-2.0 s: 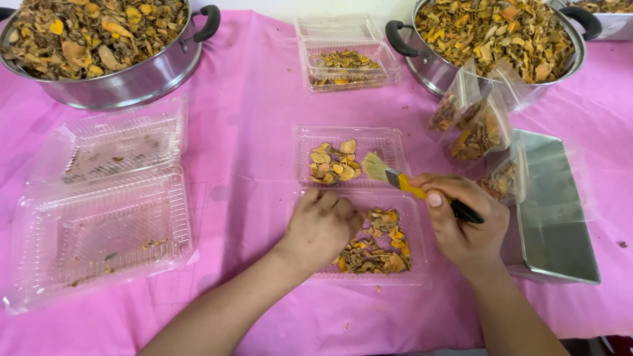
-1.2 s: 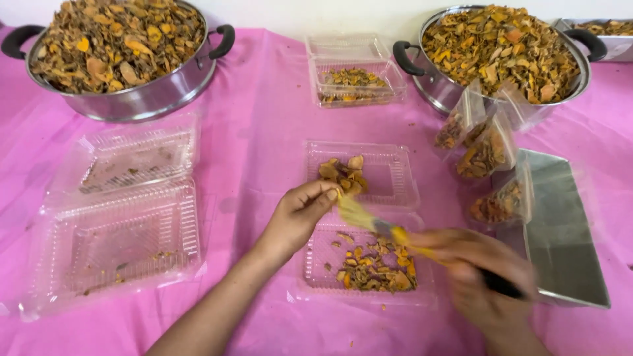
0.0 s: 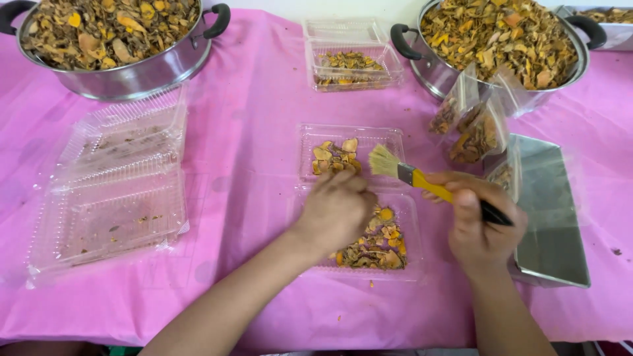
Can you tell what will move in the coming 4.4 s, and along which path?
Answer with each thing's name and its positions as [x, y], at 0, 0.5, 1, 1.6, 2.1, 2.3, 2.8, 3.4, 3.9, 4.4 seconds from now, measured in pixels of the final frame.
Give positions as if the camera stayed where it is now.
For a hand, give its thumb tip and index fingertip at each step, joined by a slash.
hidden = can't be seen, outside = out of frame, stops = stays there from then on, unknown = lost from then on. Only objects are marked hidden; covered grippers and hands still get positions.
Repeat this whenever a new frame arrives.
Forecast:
yellow-handled paintbrush: [438, 189] [413, 216] [415, 212] [464, 189] [455, 207] [460, 208] [462, 215] [462, 193] [430, 206] [437, 209]
round dried root slice: hidden hidden hidden hidden [363, 186] [355, 176] [358, 175] hidden hidden hidden
left hand: [364, 206]/[364, 210] [347, 195]/[343, 202] [343, 191]/[330, 201] [366, 215]/[374, 215] [350, 184]/[333, 196] [346, 176]/[347, 183] [350, 173]/[360, 172] [371, 204]/[360, 214] [356, 183]/[342, 190] [356, 179]/[354, 183]
right hand: [466, 194]/[453, 189] [437, 210]/[422, 209] [459, 212]/[436, 207] [504, 184]/[488, 183] [487, 210]/[469, 210] [483, 207]/[475, 206] [502, 187]/[492, 201] [508, 176]/[498, 189] [472, 197]/[454, 201] [487, 197]/[462, 201]

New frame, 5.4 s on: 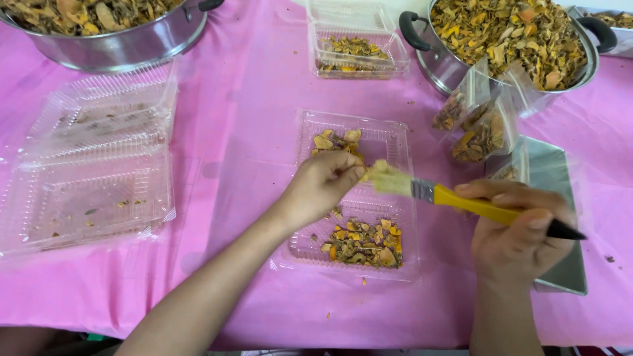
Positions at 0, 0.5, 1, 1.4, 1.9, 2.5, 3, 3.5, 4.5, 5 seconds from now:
yellow-handled paintbrush: [470, 205] [490, 195] [499, 213] [480, 204] [476, 204] [472, 204] [446, 222] [434, 225] [452, 205] [451, 204]
large dried root slice: [375, 170] [367, 168] [355, 152] hidden hidden hidden hidden hidden hidden hidden
left hand: [360, 169]/[356, 181] [358, 168]/[368, 172] [343, 154]/[343, 154] [323, 215]/[328, 214] [324, 198]/[323, 202] [334, 219]/[342, 222] [357, 178]/[361, 177] [350, 167]/[356, 163] [353, 175]/[346, 181] [332, 173]/[342, 178]
right hand: [530, 212]/[498, 205] [572, 221]/[531, 208] [587, 223]/[533, 203] [554, 207]/[507, 194] [541, 204]/[496, 194] [533, 202]/[489, 196] [489, 211]/[460, 212] [467, 215]/[446, 218] [499, 211]/[472, 203] [490, 200]/[466, 202]

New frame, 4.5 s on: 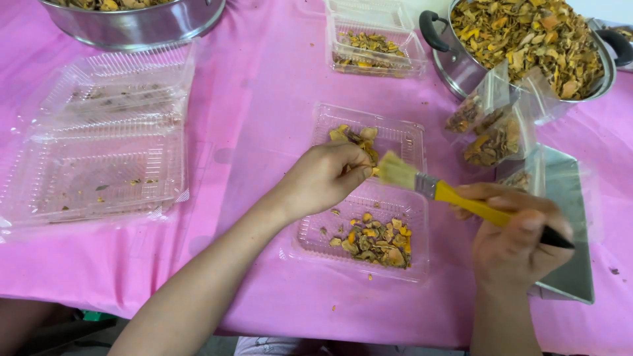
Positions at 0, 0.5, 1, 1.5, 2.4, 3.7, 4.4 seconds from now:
yellow-handled paintbrush: [469, 205] [467, 204] [475, 206] [494, 200] [490, 195] [482, 200] [491, 203]
left hand: [367, 170]/[360, 176] [345, 167]/[355, 172] [351, 234]/[340, 231] [370, 202]/[372, 205] [352, 156]/[363, 150] [368, 156]/[375, 149] [379, 198]/[375, 202]
right hand: [519, 214]/[489, 205] [510, 202]/[482, 204] [513, 203]/[486, 204] [562, 210]/[517, 203] [557, 174]/[508, 186] [537, 189]/[496, 198] [558, 193]/[515, 200]

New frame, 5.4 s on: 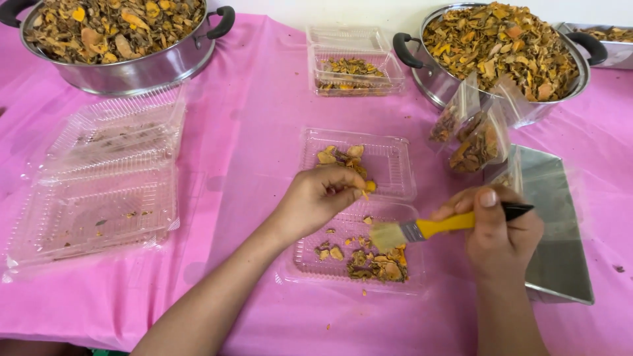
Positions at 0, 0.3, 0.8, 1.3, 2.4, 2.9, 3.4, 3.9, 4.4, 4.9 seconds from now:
yellow-handled paintbrush: [451, 223] [478, 203] [468, 203] [477, 202] [473, 204] [469, 207] [459, 223] [457, 211] [468, 212] [442, 219]
dried tan root slice: [336, 253] [336, 253] [336, 253] [336, 253] [336, 253] [336, 253] [336, 253] [336, 253] [345, 228] [354, 185]
left hand: [357, 192]/[364, 186] [333, 164]/[341, 155] [367, 203]/[371, 202] [361, 209]/[358, 222] [331, 228]/[332, 227] [357, 222]/[355, 228] [361, 186]/[366, 185] [335, 171]/[340, 160] [333, 229]/[334, 232] [355, 186]/[359, 183]
right hand: [493, 188]/[466, 207] [539, 177]/[500, 196] [517, 173]/[483, 196] [530, 175]/[496, 196] [522, 178]/[485, 198] [523, 186]/[487, 200] [504, 207]/[475, 210] [503, 194]/[472, 205] [528, 193]/[492, 201] [479, 207]/[458, 214]

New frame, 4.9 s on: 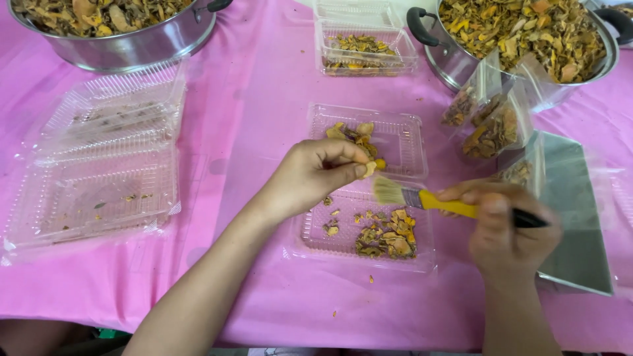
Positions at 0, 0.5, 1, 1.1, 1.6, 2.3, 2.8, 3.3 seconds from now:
yellow-handled paintbrush: [458, 207] [459, 195] [472, 198] [480, 198] [457, 198] [507, 182] [469, 196] [493, 189]
small dried tan root slice: [332, 230] [332, 230] [345, 196] [348, 188] [363, 148] hidden hidden hidden
left hand: [365, 171]/[369, 167] [343, 164]/[339, 170] [332, 219]/[331, 222] [345, 195]/[337, 205] [354, 150]/[358, 152] [382, 198]/[388, 203] [382, 164]/[372, 172] [357, 164]/[369, 159]
right hand: [501, 194]/[475, 201] [496, 176]/[474, 191] [524, 178]/[491, 185] [540, 187]/[499, 190] [495, 186]/[469, 191] [574, 170]/[529, 179] [518, 188]/[490, 194] [546, 171]/[511, 183]

